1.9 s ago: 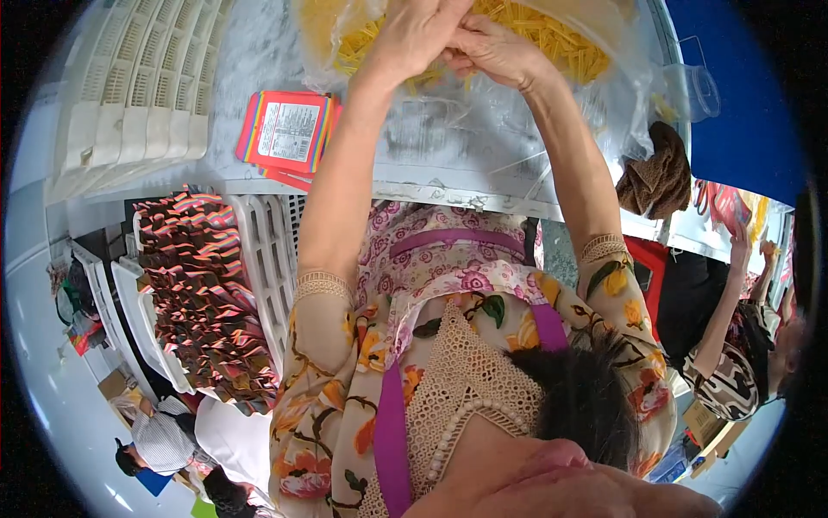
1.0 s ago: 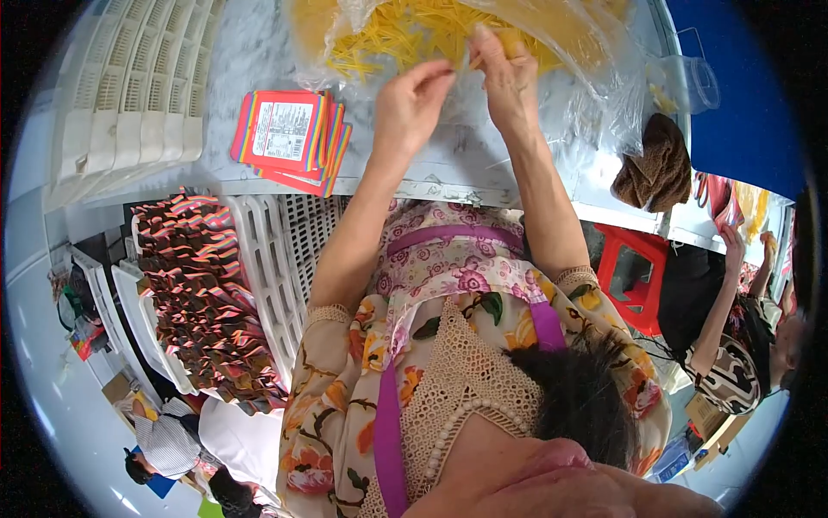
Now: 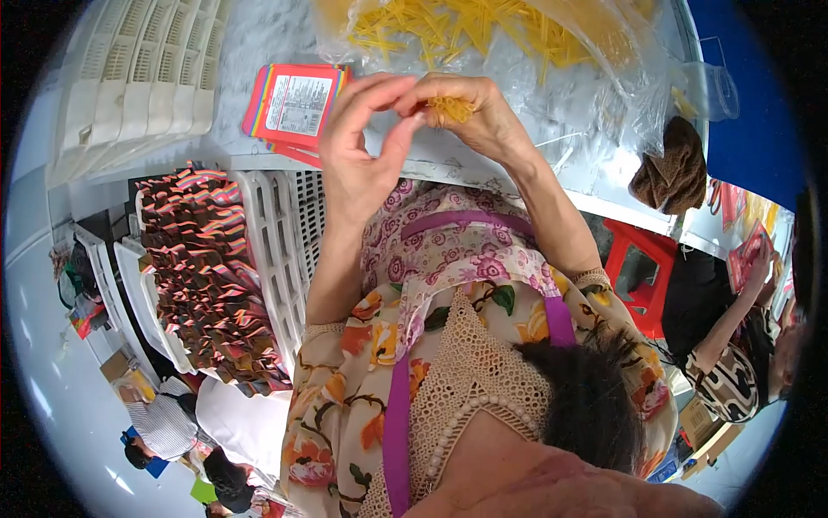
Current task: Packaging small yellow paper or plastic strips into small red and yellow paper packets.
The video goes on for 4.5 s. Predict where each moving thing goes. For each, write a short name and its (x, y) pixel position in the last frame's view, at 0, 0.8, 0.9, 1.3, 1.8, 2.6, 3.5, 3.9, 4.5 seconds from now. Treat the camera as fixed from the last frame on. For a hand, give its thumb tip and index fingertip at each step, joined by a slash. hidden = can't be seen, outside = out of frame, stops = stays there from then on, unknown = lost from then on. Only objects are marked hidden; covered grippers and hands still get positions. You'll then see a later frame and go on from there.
bundle of yellow strips: (448, 110) (440, 129) (439, 129) (436, 116) (437, 120) (462, 34) (348, 109) (350, 107) (358, 101)
red striped packet with white label: (298, 104) (298, 104) (298, 104) (298, 104) (298, 104) (293, 101) (292, 96) (285, 89) (293, 95)
left hand: (412, 116)/(402, 80) (415, 134)/(429, 114) (412, 134)/(426, 116) (422, 136)/(429, 105) (416, 120)/(423, 97) (316, 111)/(308, 123) (319, 113)/(316, 108) (316, 107)/(314, 98) (323, 99)/(324, 88)
right hand: (412, 121)/(403, 109) (406, 146)/(391, 131) (404, 145)/(390, 131) (404, 135)/(388, 116) (406, 129)/(398, 117) (441, 34)/(444, 37) (355, 119)/(359, 100) (346, 130)/(365, 121) (354, 122)/(373, 115)

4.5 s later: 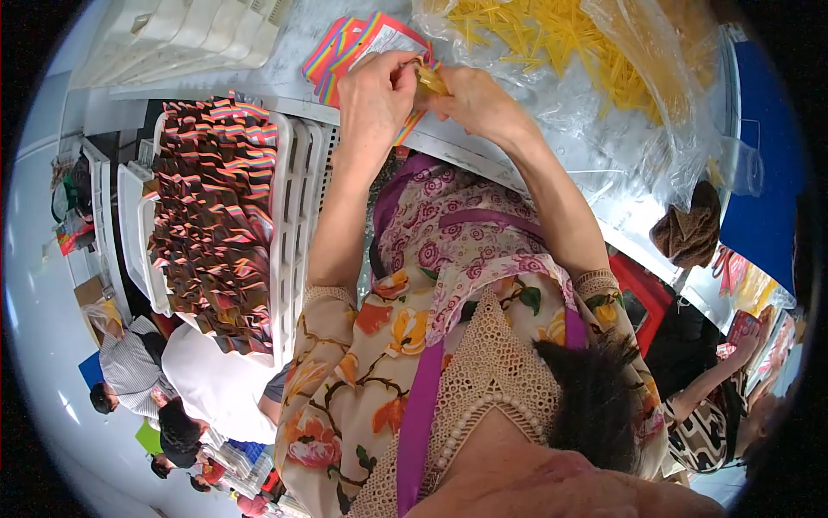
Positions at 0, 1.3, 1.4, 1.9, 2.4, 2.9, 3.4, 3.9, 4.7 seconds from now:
bundle of yellow strips: (432, 80) (460, 66) (462, 71) (456, 65) (466, 60) (455, 36) hidden hidden hidden
red striped packet with white label: (379, 52) (402, 44) (408, 46) (424, 49) (429, 72) (442, 56) (428, 51) (454, 55) (478, 83)
left hand: (403, 66)/(407, 56) (444, 75)/(448, 61) (443, 71)/(447, 59) (436, 51)/(445, 40) (437, 39)/(443, 38) (434, 33)/(442, 31) (414, 27)/(416, 21) (427, 40)/(432, 35) (452, 70)/(459, 58)
right hand: (424, 98)/(441, 97) (443, 100)/(441, 90) (447, 100)/(439, 75) (459, 94)/(446, 30) (444, 31)/outside (451, 7)/outside (506, 36)/outside (501, 56)/(490, 29) (517, 90)/(511, 70)

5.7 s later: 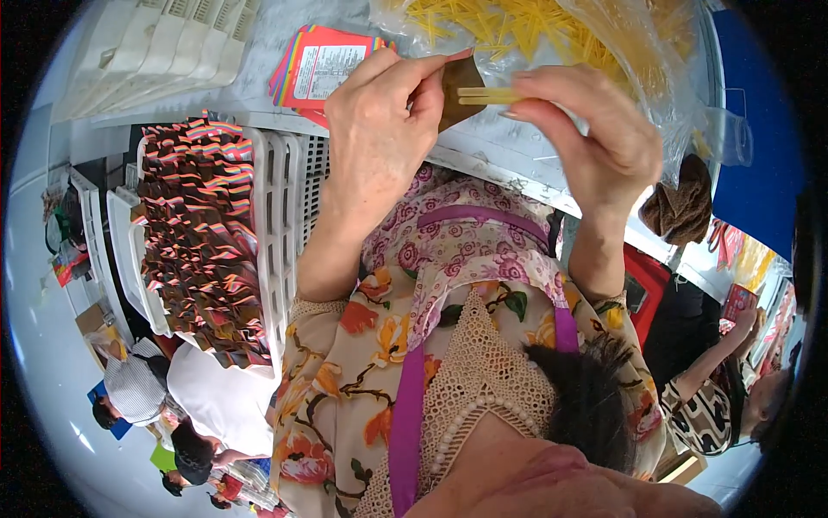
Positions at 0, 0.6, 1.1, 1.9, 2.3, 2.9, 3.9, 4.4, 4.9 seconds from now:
red striped packet with white label: (457, 88) (450, 94) (468, 102) (453, 114) (346, 131) (169, 335) hidden hidden hidden
left hand: (426, 81)/(437, 61) (426, 77)/(434, 61) (440, 75)/(448, 62) (424, 92)/(434, 74) (322, 121)/(318, 108) (151, 337)/(152, 340) (232, 198)/(228, 181) (298, 180)/(296, 160) (339, 153)/(339, 131)
right hand: (523, 103)/(530, 77) (480, 104)/(459, 83) (493, 125)/(488, 89) (520, 141)/(525, 120) (507, 110)/(501, 96) (555, 66)/(552, 25) (523, 39)/(544, 46) (529, 15)/(529, 8) (537, 13)/outside

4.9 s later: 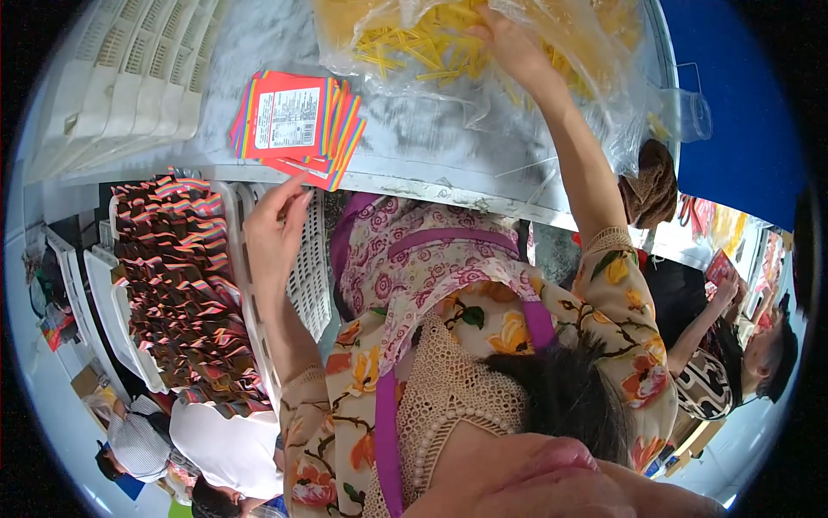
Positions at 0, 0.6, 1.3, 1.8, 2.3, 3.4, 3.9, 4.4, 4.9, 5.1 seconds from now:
bundle of yellow strips: hidden (456, 31) (451, 39) (490, 48) (501, 51) (454, 111) (437, 131) (430, 139) stops
left hand: (305, 200)/(302, 178) (455, 48)/(436, 22) (400, 12)/(423, 9) (404, 72)/(442, 63) (431, 85)/(436, 74) (363, 104)/(385, 84) (413, 144)/(415, 109) (413, 149)/(427, 122) (409, 154)/(413, 128) (421, 151)/(425, 123)
right hand: (480, 27)/(480, 9) (472, 47)/(467, 28) (438, 62)/(438, 50) (455, 50)/(455, 38) (467, 49)/(458, 41) (425, 123)/(415, 113) (415, 148)/(400, 131) (412, 156)/(394, 136) (409, 159)/(394, 145) (409, 155)/(391, 134)

